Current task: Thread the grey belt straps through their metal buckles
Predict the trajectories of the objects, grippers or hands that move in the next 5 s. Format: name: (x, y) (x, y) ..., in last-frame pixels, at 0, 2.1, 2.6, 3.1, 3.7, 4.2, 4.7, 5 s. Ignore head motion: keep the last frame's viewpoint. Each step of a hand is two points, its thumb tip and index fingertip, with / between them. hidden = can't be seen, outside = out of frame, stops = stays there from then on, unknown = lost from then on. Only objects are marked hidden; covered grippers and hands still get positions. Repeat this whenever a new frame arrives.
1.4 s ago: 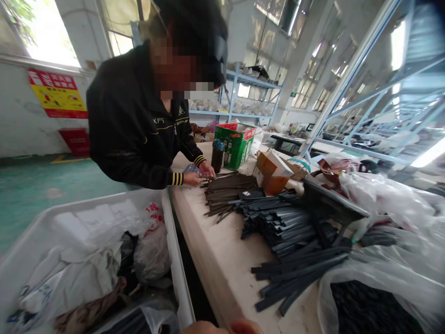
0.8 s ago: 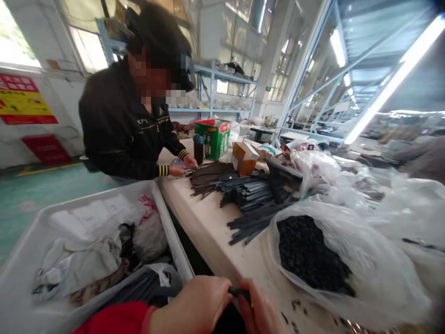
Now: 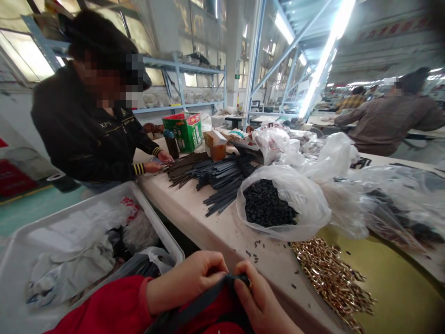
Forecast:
grey strap with metal buckle: hidden hidden hidden (169, 175) (175, 187) (174, 188) stops

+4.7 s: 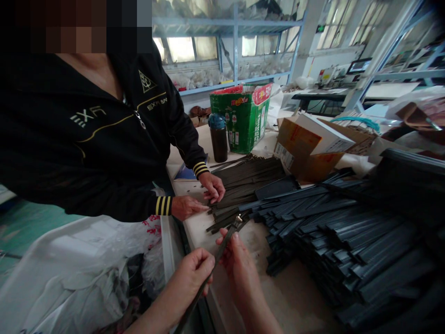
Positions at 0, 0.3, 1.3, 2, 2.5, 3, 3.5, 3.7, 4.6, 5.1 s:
grey strap with metal buckle: (212, 265) (213, 270) (213, 267) (202, 284) (212, 255) (210, 250) (211, 250) (212, 250) (209, 248) (207, 246)
left hand: (219, 258)/(213, 269) (218, 264)/(213, 273) (219, 279)/(220, 286) (192, 277)/(210, 277) (167, 283)/(164, 296) (162, 266)/(161, 272) (163, 266)/(163, 272) (169, 256)/(170, 268) (170, 257)/(171, 263) (169, 258)/(171, 255)
right hand: (232, 234)/(222, 234) (229, 237)/(222, 236) (228, 234)/(226, 238) (237, 233)/(238, 237) (244, 235)/(246, 245) (240, 237)/(240, 239) (240, 238)/(240, 238) (238, 238)/(240, 238) (243, 238)/(236, 232) (242, 237)/(235, 233)

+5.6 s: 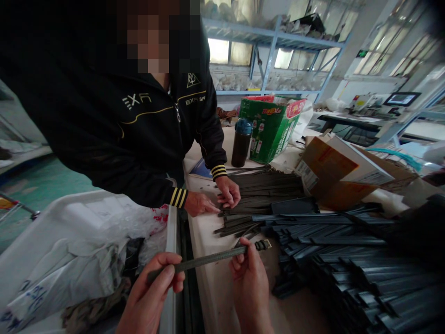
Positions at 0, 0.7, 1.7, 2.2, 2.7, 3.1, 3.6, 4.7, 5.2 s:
grey strap with metal buckle: (211, 259) (213, 261) (211, 263) (221, 272) (235, 277) (237, 280) (237, 278) (231, 284) (235, 278)
plain grey strap: hidden hidden hidden hidden hidden hidden (235, 225) (219, 256) (234, 242)
right hand: (250, 243)/(242, 241) (251, 242)/(241, 244) (248, 245)/(240, 238) (243, 246)/(240, 235) (251, 242)/(252, 237) (251, 242)/(253, 238) (250, 239)/(239, 242) (237, 239)/(242, 251) (236, 240)/(234, 248)

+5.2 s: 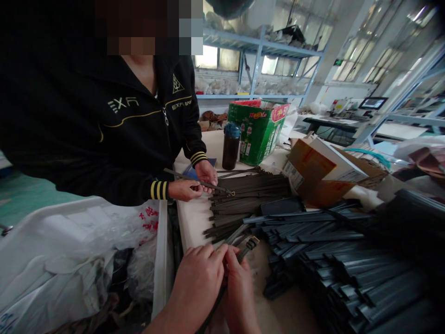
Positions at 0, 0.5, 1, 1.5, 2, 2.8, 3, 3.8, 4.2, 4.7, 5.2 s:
grey strap with metal buckle: (225, 285) (224, 287) (221, 289) (219, 294) (220, 293) (223, 291) (223, 289) (223, 287) (222, 289) (228, 280) (232, 277)
plain grey strap: (224, 247) (214, 254) (215, 260) (209, 273) (208, 272) (218, 255) (219, 252) (220, 251) (221, 250) (226, 251) (228, 241)
left hand: (214, 259)/(227, 247) (203, 273)/(216, 259) (207, 271)/(214, 267) (206, 282)/(208, 284) (205, 284)/(207, 287) (221, 256)/(221, 269) (223, 250)/(221, 264) (223, 248)/(222, 261) (223, 249)/(222, 262) (215, 262)/(223, 255) (222, 256)/(230, 243)
right hand: (226, 245)/(225, 254) (227, 244)/(228, 258) (227, 243)/(226, 252) (227, 242)/(228, 254) (226, 242)/(228, 255) (230, 242)/(229, 259) (229, 241)/(228, 257) (228, 242)/(227, 256) (228, 243)/(226, 256) (234, 243)/(234, 251) (237, 244)/(236, 250)

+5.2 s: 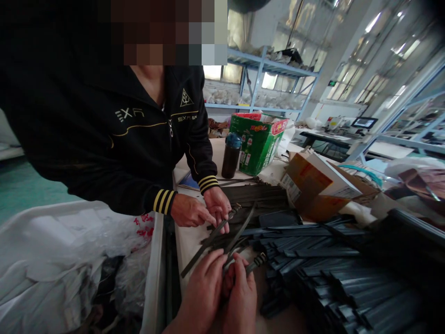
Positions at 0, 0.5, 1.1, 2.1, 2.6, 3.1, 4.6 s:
grey strap with metal buckle: (230, 292) (227, 292) outside hidden hidden hidden hidden
left hand: (219, 270)/(228, 256) (218, 265)/(226, 257) (219, 261)/(219, 249) unknown
right hand: (236, 257)/(234, 263) (241, 262)/(233, 259) outside unknown

